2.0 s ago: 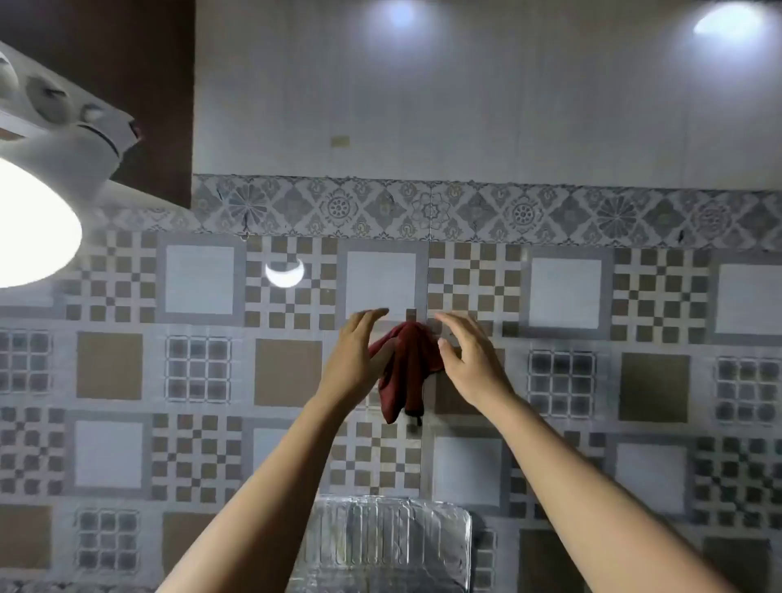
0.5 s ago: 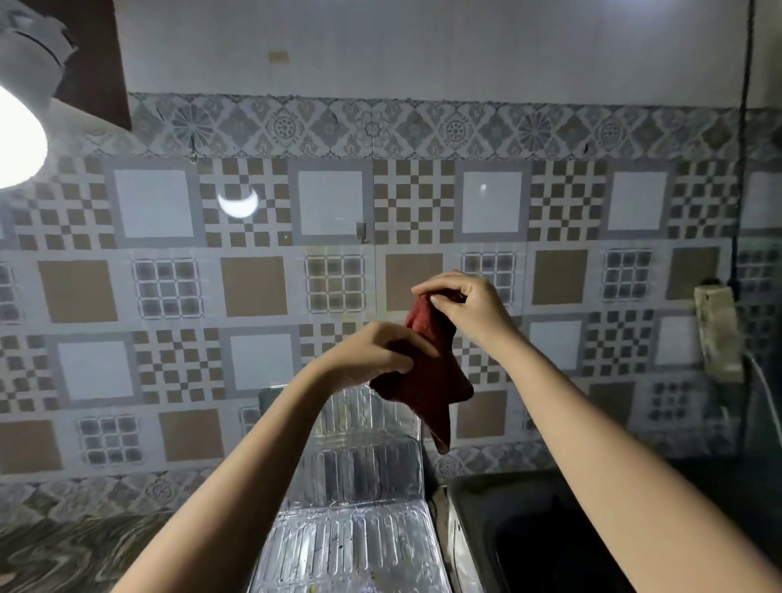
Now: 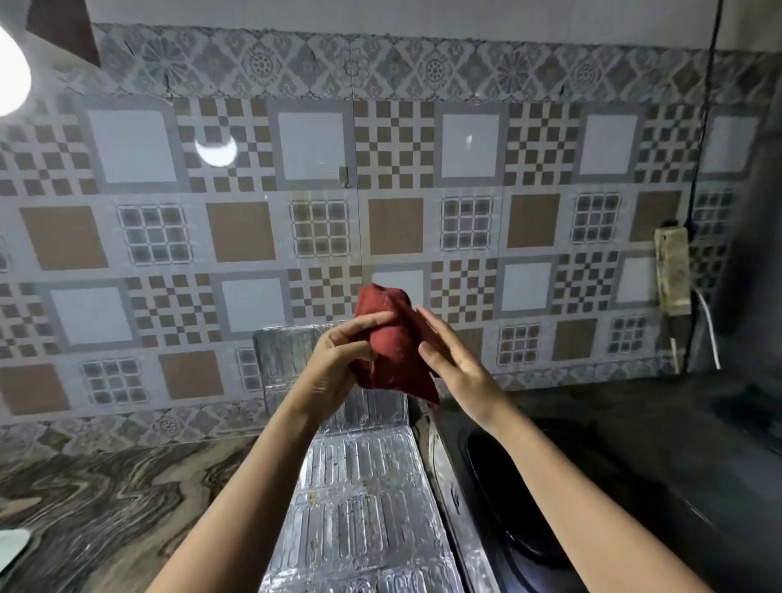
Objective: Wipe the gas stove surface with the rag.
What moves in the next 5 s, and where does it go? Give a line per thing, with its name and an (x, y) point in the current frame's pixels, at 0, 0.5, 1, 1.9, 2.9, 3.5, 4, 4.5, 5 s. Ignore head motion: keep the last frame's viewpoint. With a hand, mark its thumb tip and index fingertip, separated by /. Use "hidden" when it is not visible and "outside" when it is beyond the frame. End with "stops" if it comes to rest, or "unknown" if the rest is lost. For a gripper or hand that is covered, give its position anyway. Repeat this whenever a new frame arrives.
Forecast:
red rag: (393, 342) (386, 368) (464, 368) (543, 317) (463, 370) (473, 398) (473, 405) (438, 423) (443, 454)
left hand: (377, 356)/(399, 322) (365, 384)/(387, 347) (450, 357)/(458, 324) (552, 302)/(544, 272) (453, 366)/(456, 350) (449, 401)/(449, 389) (459, 447)/(431, 434) (481, 487)/(469, 465) (473, 490)/(456, 468)
right hand: (416, 347)/(413, 307) (416, 355)/(410, 319) (501, 341)/(486, 316) (581, 316)/(564, 286) (483, 362)/(471, 346) (503, 398)/(487, 383) (484, 379)/(466, 373) (456, 418)/(436, 420) (456, 444)/(436, 452)

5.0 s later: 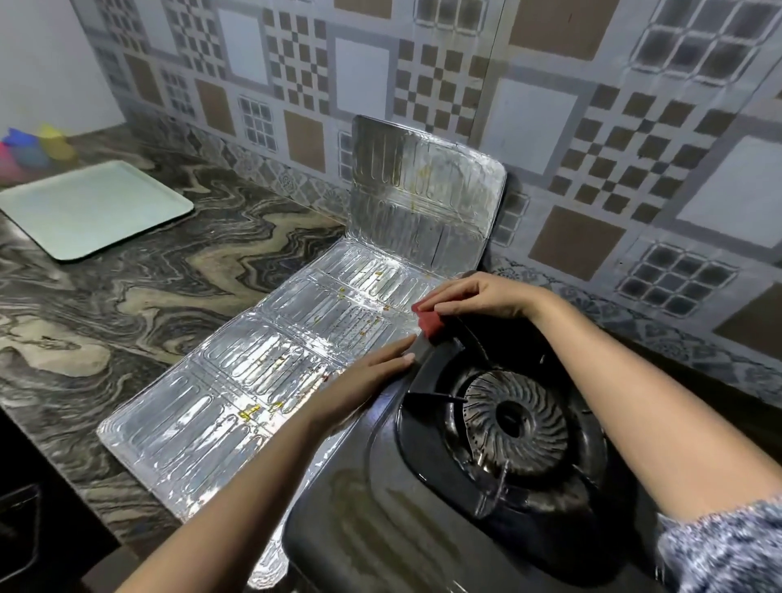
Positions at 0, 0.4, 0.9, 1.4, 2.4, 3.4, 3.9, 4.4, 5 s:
red rag: (430, 320) (430, 325) (440, 309) (456, 282) (588, 329) outside outside outside outside
left hand: (415, 362)/(426, 337) (419, 365)/(424, 338) (417, 358)/(431, 334) (445, 315)/(457, 291) (521, 303)/(511, 282) (722, 394)/(721, 380) outside outside outside
right hand: (434, 315)/(417, 311) (431, 322)/(415, 312) (443, 308)/(428, 296) (453, 280)/(444, 273) (584, 314)/(573, 301) outside outside outside outside

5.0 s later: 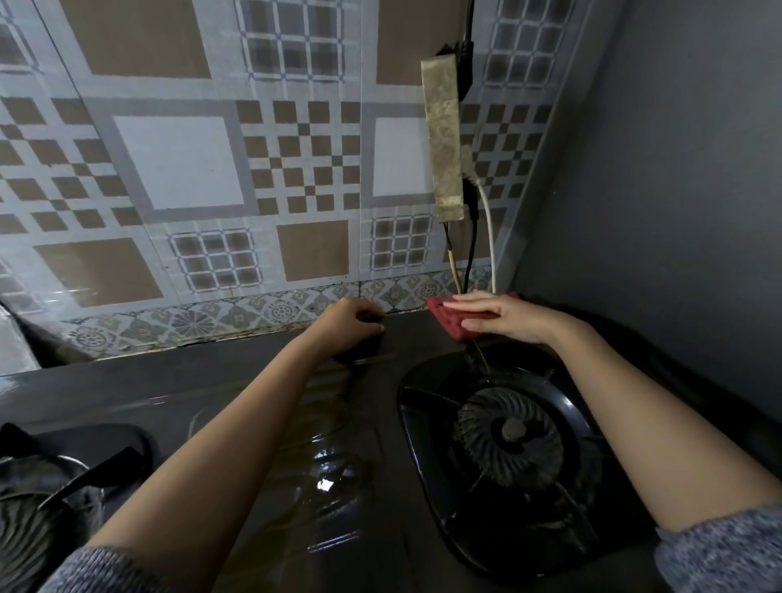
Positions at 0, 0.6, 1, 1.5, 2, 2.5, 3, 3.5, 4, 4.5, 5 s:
red rag: (462, 318) (460, 319) (444, 323) (387, 337) (339, 347) (296, 366) (226, 399) (208, 457) (297, 412) (319, 453) (318, 479)
left hand: (381, 326)/(384, 311) (361, 335)/(362, 314) (355, 337)/(356, 315) (331, 343)/(330, 319) (251, 355)/(251, 331) (187, 375)/(198, 343) (173, 379)/(189, 343) (175, 378)/(189, 343) (228, 412)/(251, 363) (241, 452)/(271, 396) (250, 474)/(278, 419)
right hand: (459, 328)/(441, 309) (460, 320)/(464, 295) (447, 327)/(444, 298) (387, 344)/(382, 310) (329, 355)/(342, 320) (270, 368)/(304, 337) (193, 416)/(223, 367) (183, 484)/(192, 422) (279, 425)/(301, 379) (293, 463)/(346, 418) (286, 483)/(349, 433)

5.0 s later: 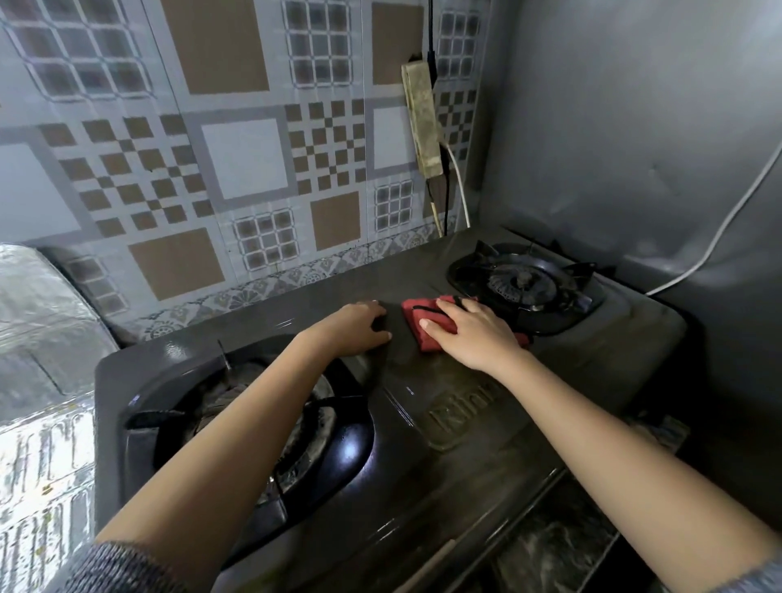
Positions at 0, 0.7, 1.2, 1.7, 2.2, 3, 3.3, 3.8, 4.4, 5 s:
red rag: (434, 322) (420, 341) (416, 361) (414, 386) (452, 363) (509, 365) (489, 395) (478, 475) (557, 369) (627, 321)
left hand: (392, 330)/(387, 306) (373, 360)/(368, 324) (369, 361)/(367, 325) (375, 357)/(371, 324) (400, 346)/(388, 315) (419, 377)/(417, 341) (429, 383)/(426, 347) (436, 378)/(429, 347) (471, 345)/(449, 322) (474, 350)/(449, 330)
right hand: (423, 319)/(438, 297) (403, 347)/(401, 319) (400, 374)/(390, 342) (401, 406)/(382, 372) (451, 379)/(425, 349) (503, 369)/(502, 338) (471, 405)/(474, 366) (479, 501)/(453, 453) (564, 376)/(534, 352) (635, 326)/(619, 308)

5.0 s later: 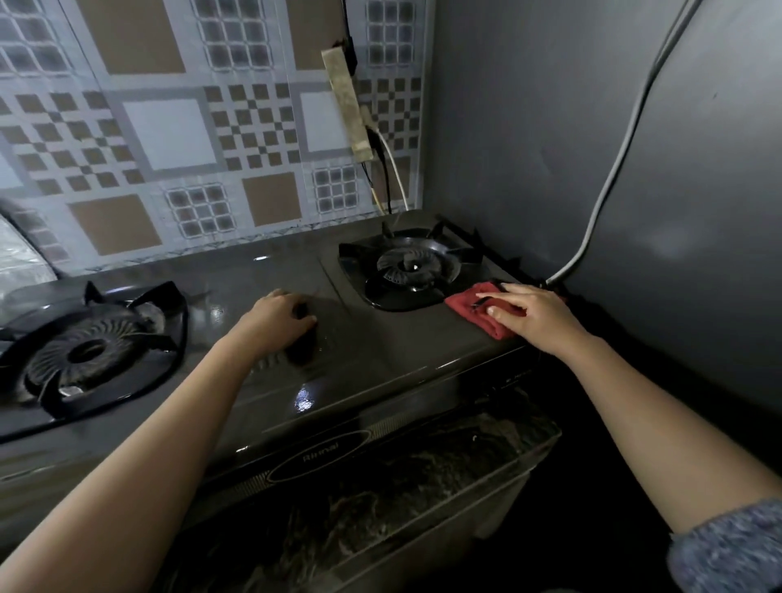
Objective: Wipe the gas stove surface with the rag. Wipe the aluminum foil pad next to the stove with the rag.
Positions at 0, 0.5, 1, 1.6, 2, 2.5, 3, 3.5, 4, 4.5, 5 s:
red rag: (486, 308) (504, 304) (415, 338) (245, 394) (141, 432) outside outside outside (142, 468) (194, 449) outside
left hand: (314, 317)/(305, 298) (310, 342)/(298, 326) (243, 467)/(223, 380) (17, 554)/outside outside outside outside outside outside outside outside
right hand: (488, 312)/(485, 295) (502, 299)/(515, 294) (398, 341)/(426, 326) (214, 404)/(251, 371) (94, 452)/(137, 406) outside outside outside (157, 516)/(116, 448) (216, 484)/(176, 435) outside

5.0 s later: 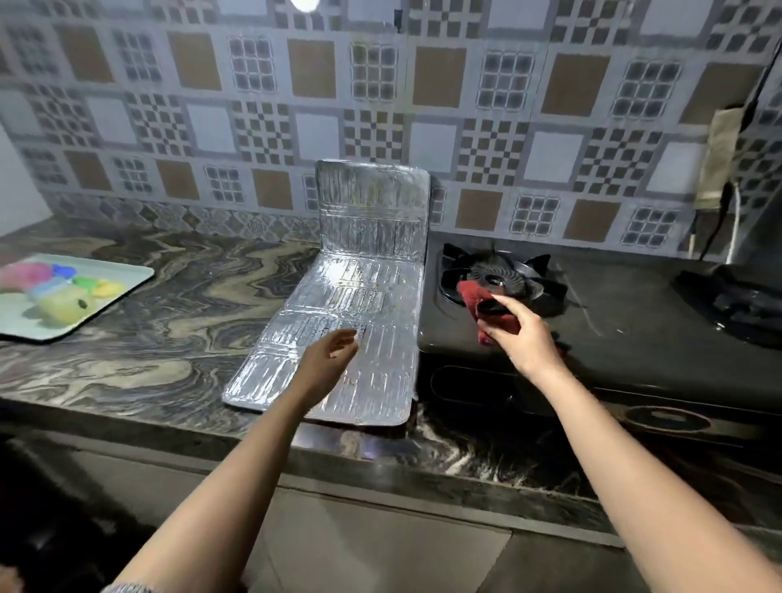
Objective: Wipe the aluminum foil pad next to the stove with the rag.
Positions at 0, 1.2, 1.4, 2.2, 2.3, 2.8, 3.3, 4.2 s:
red rag: (487, 311) (364, 345) (357, 367) (322, 398) (342, 397) (352, 419) (316, 407) (319, 387)
left hand: (356, 347)/(357, 335) (243, 386)/(246, 364) (226, 400)/(234, 375) (222, 409)/(227, 381) (222, 410)/(228, 381) (230, 390)/(232, 366) (211, 390)/(230, 365) (213, 391)/(223, 362)
right hand: (478, 328)/(485, 299) (356, 351)/(365, 336) (351, 372)/(361, 365) (309, 406)/(322, 384) (333, 395)/(351, 379) (341, 399)/(366, 379) (300, 386)/(329, 372) (310, 365)/(332, 349)

